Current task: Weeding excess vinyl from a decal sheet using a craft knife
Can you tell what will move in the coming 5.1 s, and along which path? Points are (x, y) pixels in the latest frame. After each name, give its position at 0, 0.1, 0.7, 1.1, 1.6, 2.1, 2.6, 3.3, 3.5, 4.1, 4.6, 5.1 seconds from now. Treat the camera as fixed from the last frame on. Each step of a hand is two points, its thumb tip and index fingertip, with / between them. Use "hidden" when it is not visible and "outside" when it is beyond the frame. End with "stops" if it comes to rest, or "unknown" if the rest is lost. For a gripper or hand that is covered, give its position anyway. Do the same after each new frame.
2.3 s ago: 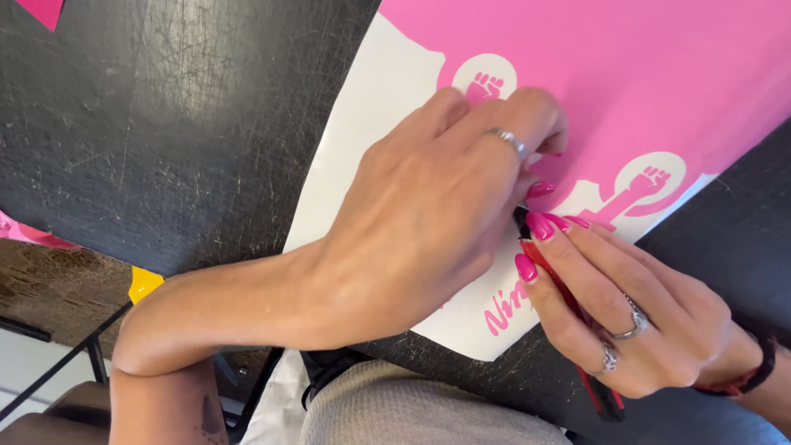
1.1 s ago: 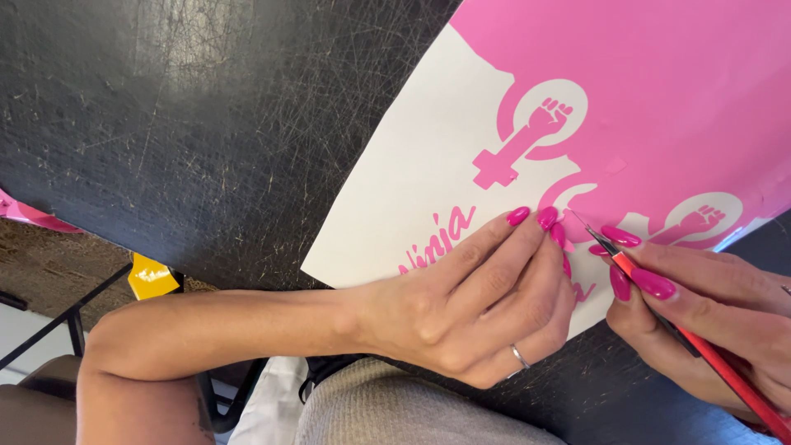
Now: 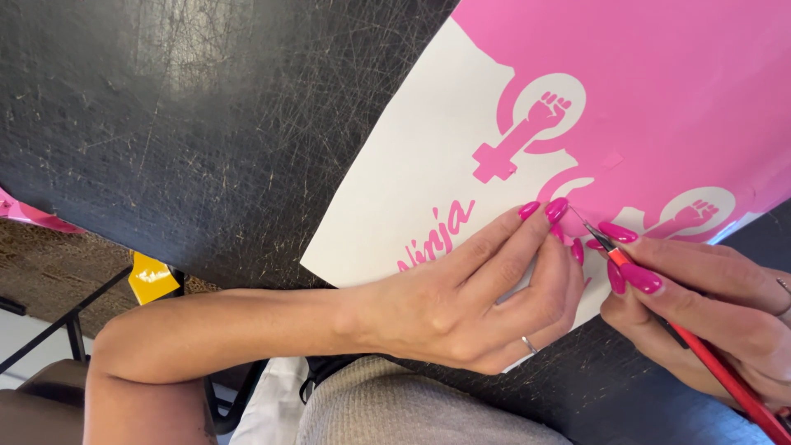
red and black craft knife: (698, 347) (700, 348) (702, 341) (699, 343) (699, 345) (698, 344) (700, 350) (724, 330) (765, 294) (728, 317) (678, 168) (677, 144)
pink and white vinyl decal sheet: (581, 133) (581, 133) (583, 130) (584, 131) (584, 132) (585, 132) (595, 133) (596, 135) (613, 135) (539, 198) (531, 182) (537, 166)
left hand: (548, 308)/(577, 255) (548, 306)/(578, 256) (555, 301)/(573, 255) (550, 305)/(578, 257) (551, 315)/(577, 259) (555, 314)/(581, 257) (561, 306)/(586, 259) (582, 300)/(590, 264) (602, 300)/(596, 279) (416, 266)/(473, 268) (440, 263)/(469, 256) (450, 259)/(486, 245)
right hand: (617, 265)/(644, 273) (616, 266)/(646, 272) (620, 267)/(645, 268) (618, 270)/(643, 267) (621, 270)/(644, 265) (621, 272)/(644, 263) (627, 268)/(655, 282) (642, 264)/(640, 247) (675, 230)/(666, 228) (664, 319)/(678, 279) (597, 156)/(664, 139) (596, 141)/(600, 157)

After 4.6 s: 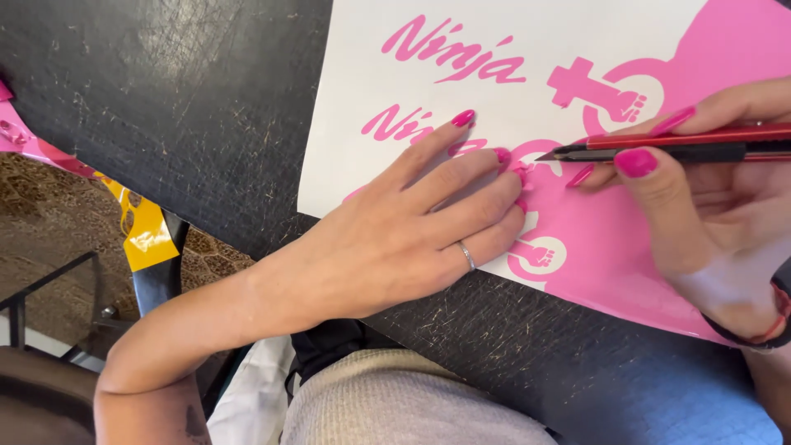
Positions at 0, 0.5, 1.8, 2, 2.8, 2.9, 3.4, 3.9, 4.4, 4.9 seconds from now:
red and black craft knife: (692, 146) (688, 132) (695, 123) (690, 122) (696, 118) (698, 117) (704, 120) (700, 132) (695, 137) (693, 140)
pink and white vinyl decal sheet: (581, 142) (586, 130) (593, 122) (589, 121) (592, 120) (592, 121) (594, 124) (586, 126) stops
left hand: (490, 213)/(516, 209) (500, 209)/(533, 198) (491, 215)/(542, 191) (490, 215)/(537, 193) (473, 223)/(537, 206) (469, 222)/(534, 206) (459, 217)/(537, 202) (453, 219)/(531, 207) (452, 221)/(528, 200) (446, 217)/(524, 204)
right hand: (626, 135)/(681, 123) (622, 126)/(621, 143) (612, 112)/(616, 133) (600, 114)/(599, 138) (609, 111)/(621, 124) (610, 112)/(634, 112) (613, 115)/(631, 125) (634, 121)/(626, 139) (632, 125)/(621, 141) (627, 128)/(622, 141)

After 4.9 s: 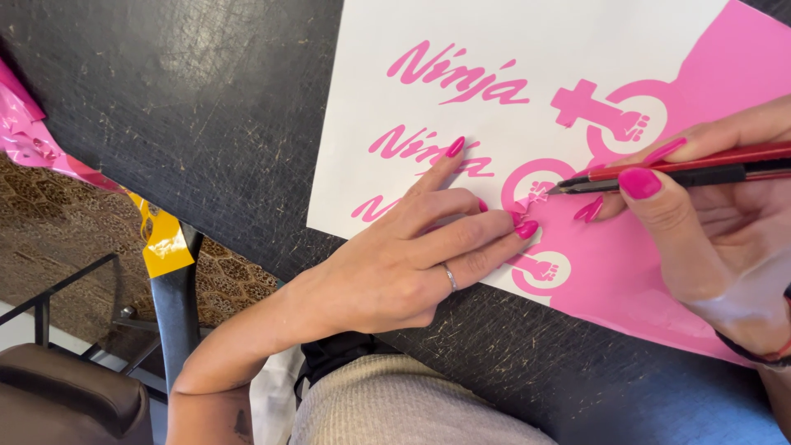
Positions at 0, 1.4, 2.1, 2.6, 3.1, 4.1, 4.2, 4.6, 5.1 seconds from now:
red and black craft knife: (698, 169) (696, 168) (699, 173) (692, 167) (691, 161) (703, 162) (700, 164) (707, 179) (581, 344)
pink and white vinyl decal sheet: (583, 156) (584, 157) (590, 155) (587, 155) (587, 153) (593, 154) (592, 155) (590, 160) (570, 176)
left hand: (453, 240)/(528, 231) (451, 231)/(510, 209) (503, 192)/(525, 185) (502, 201)/(517, 199) (504, 204)/(516, 201) (505, 218)/(516, 211) (502, 215)/(516, 211) (502, 209)/(518, 211) (501, 222)/(503, 201)
right hand: (633, 156)/(627, 167) (625, 155)/(611, 171) (622, 168)/(639, 168) (619, 156)/(629, 163) (614, 154)/(635, 156) (621, 152)/(633, 164) (623, 156)/(643, 157) (651, 204)/(613, 217) (554, 279)/(546, 287)

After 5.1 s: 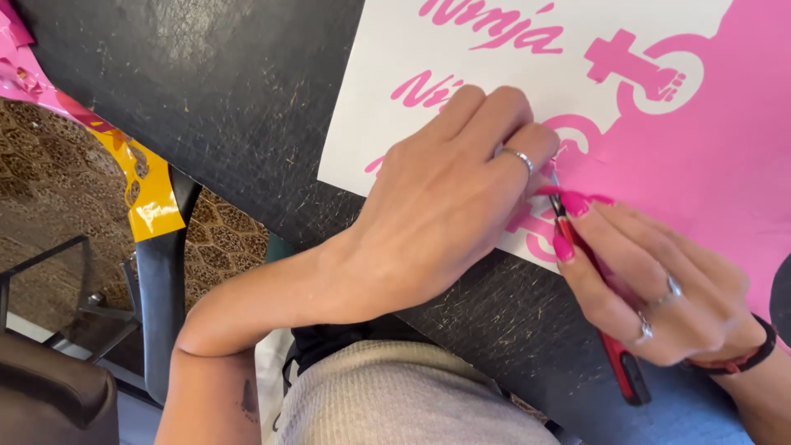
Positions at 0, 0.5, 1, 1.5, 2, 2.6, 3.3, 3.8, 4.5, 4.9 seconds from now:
red and black craft knife: (598, 297) (593, 286) (597, 283) (601, 281) (604, 280) (607, 281) (607, 276) (632, 319) (726, 110) (718, 106)
pink and white vinyl decal sheet: (599, 124) (605, 129) (609, 125) (615, 121) (623, 117) (628, 119) (630, 116) (630, 124) (621, 104) (619, 101)
left hand: (523, 175)/(529, 150) (522, 165)/(539, 150) (528, 156)/(541, 143) (532, 169)/(551, 149) (526, 177)/(562, 156) (547, 178)/(557, 154) (556, 186)/(564, 167) (528, 182)/(559, 164) (518, 177)/(551, 166) (524, 177)/(553, 168)
right hand: (572, 235)/(565, 241) (580, 225)/(565, 241) (580, 229)/(566, 238) (584, 233)/(574, 241) (587, 239)/(576, 234) (570, 231)/(579, 239) (580, 232)/(575, 233) (581, 294)/(608, 284) (657, 102)/(627, 131) (645, 95)/(641, 123)

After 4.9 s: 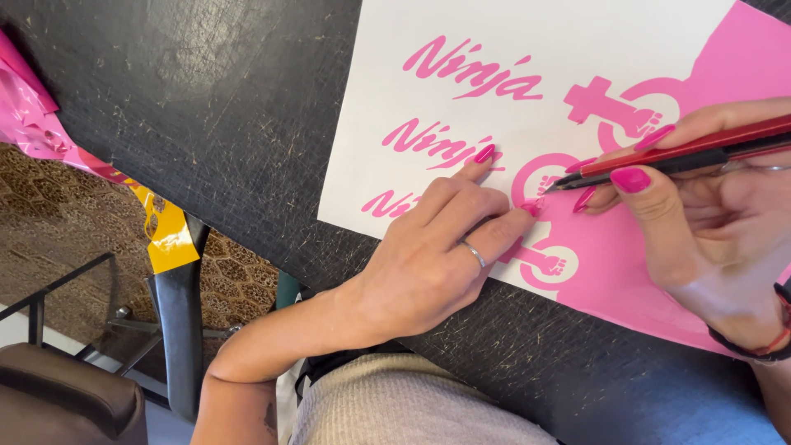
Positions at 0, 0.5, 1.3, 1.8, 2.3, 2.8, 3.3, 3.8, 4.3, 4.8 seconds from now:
red and black craft knife: (686, 152) (701, 149) outside outside outside (568, 425) (466, 388) (511, 320) (500, 331) (500, 330)
pink and white vinyl decal sheet: (587, 151) (591, 151) (650, 178) (653, 205) (617, 250) (601, 255) (524, 254) (516, 218) (518, 229) (514, 234)
left hand: (501, 223)/(529, 213) (524, 249)/(549, 240) (598, 251)/(616, 245) (577, 309)/(579, 285) (536, 330)/(529, 331) (534, 292)/(507, 295) (474, 296)/(445, 306) (442, 331)/(443, 345) (472, 303)/(459, 302) (540, 375)/(475, 300)
right hand: (616, 140)/(615, 166) (612, 156)/(638, 160) outside outside outside/(763, 420) (531, 385)/(554, 341) (471, 358)/(445, 322) (542, 303)/(493, 250) (548, 308)/(461, 261) (530, 311)/(471, 265)

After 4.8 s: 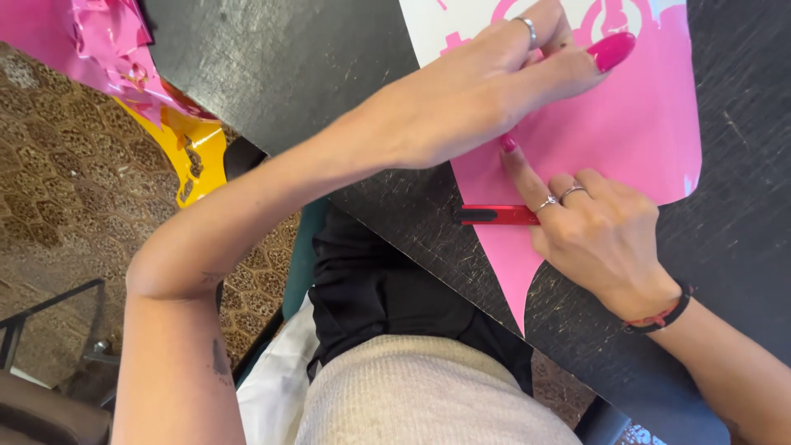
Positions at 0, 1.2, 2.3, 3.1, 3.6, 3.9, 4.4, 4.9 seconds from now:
red and black craft knife: (534, 215) (524, 223) (543, 257) (558, 228) (551, 229) (548, 230) stops
pink and white vinyl decal sheet: (556, 62) (569, 74) (604, 67) (591, 69) (574, 74) (574, 73) (569, 75) (571, 79)
left hand: (602, 67)/(537, 78) (486, 138)/(632, 14) (525, 125)/(631, 70) (511, 84)/(606, 33) (514, 101)/(611, 34) (507, 101)/(602, 31) (510, 104)/(608, 33) (516, 92)/(601, 22)
right hand: (558, 200)/(508, 147) (556, 216)/(551, 229) (563, 235)/(517, 187) (574, 205)/(545, 134) (570, 213)/(541, 138) (566, 216)/(539, 143) (569, 215)/(523, 136) (570, 213)/(525, 135)

